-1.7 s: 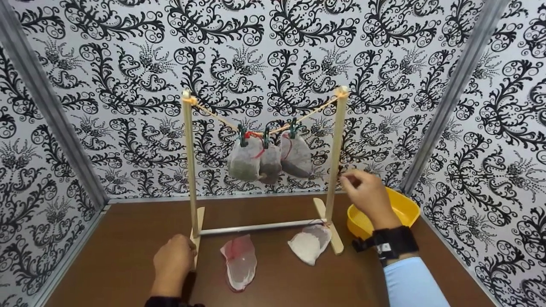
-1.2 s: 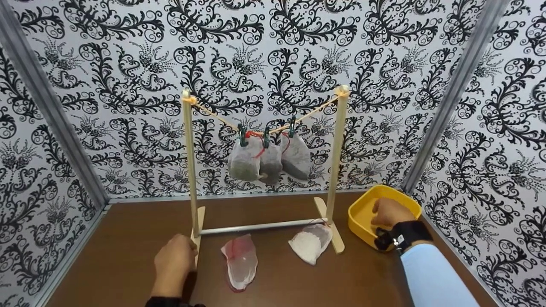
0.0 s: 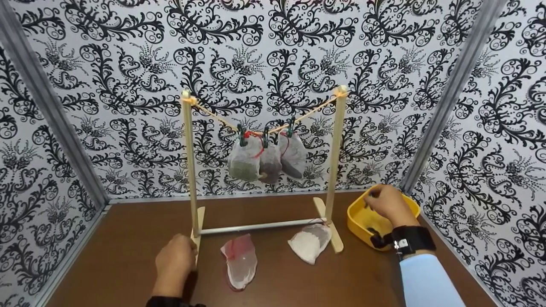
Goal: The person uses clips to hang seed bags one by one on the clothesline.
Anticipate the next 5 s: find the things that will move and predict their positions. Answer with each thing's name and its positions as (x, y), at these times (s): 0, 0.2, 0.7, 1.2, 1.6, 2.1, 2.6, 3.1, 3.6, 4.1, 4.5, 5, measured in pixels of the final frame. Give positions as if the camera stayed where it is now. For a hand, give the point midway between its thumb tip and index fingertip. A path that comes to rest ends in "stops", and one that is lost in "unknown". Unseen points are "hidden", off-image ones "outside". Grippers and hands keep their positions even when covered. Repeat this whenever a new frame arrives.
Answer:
mesh bag of white seeds: (309, 244) (309, 244) (309, 244) (309, 244) (309, 244) (309, 244) (309, 244) (309, 244) (311, 245) (323, 224) (328, 189) (325, 138)
dark green clip: (374, 194) (361, 187) (320, 188) (288, 211) (274, 225) (271, 227) (262, 229) (257, 229) (258, 230) (259, 223) (272, 148) (290, 109)
left hand: (197, 256) (197, 256) (200, 248) (254, 230) (271, 232) (270, 235) (258, 235) (253, 234) (254, 235) (254, 223) (267, 150) (291, 104)
right hand: (366, 202) (358, 189) (326, 191) (295, 212) (282, 228) (285, 226) (322, 223) (326, 236) (328, 236) (325, 208) (333, 169) (328, 123)

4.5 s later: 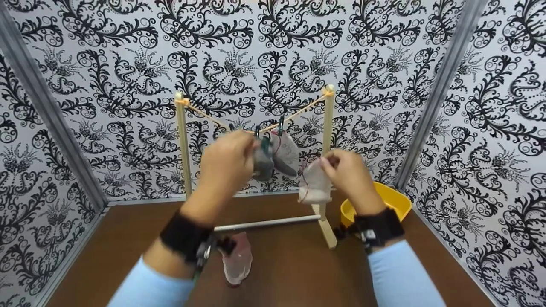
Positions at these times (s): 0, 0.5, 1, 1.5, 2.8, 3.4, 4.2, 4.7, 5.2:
mesh bag of white seeds: (315, 183) (314, 135) (308, 136) (306, 138) (293, 150) stops
dark green clip: (265, 147) (283, 109) (295, 116) (298, 119) (286, 130) stops
left hand: (258, 148) (280, 104) (293, 110) (297, 115) (198, 230) (194, 252) stops
right hand: (323, 166) (317, 121) (312, 117) (311, 122) (316, 199) (330, 201) (370, 226) unknown

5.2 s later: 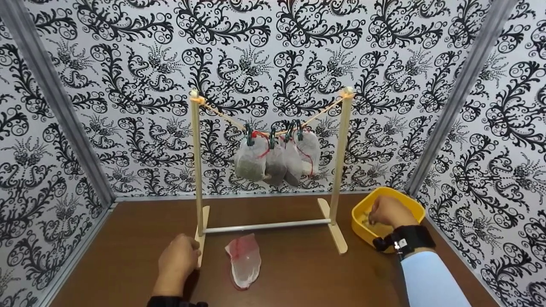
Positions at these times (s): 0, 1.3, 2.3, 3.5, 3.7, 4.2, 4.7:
mesh bag of red seeds: (244, 260) (244, 260) (243, 260) (298, 215) (328, 177) (338, 146) (329, 143)
dark green clip: (369, 220) (269, 231) (241, 224) (250, 175) (275, 140) (307, 116) (312, 114)
left hand: (201, 252) (265, 236) (231, 226) (241, 180) (262, 140) (300, 113) (299, 110)
right hand: (374, 221) (273, 228) (258, 273) (303, 199) (332, 166) (344, 132) (333, 125)

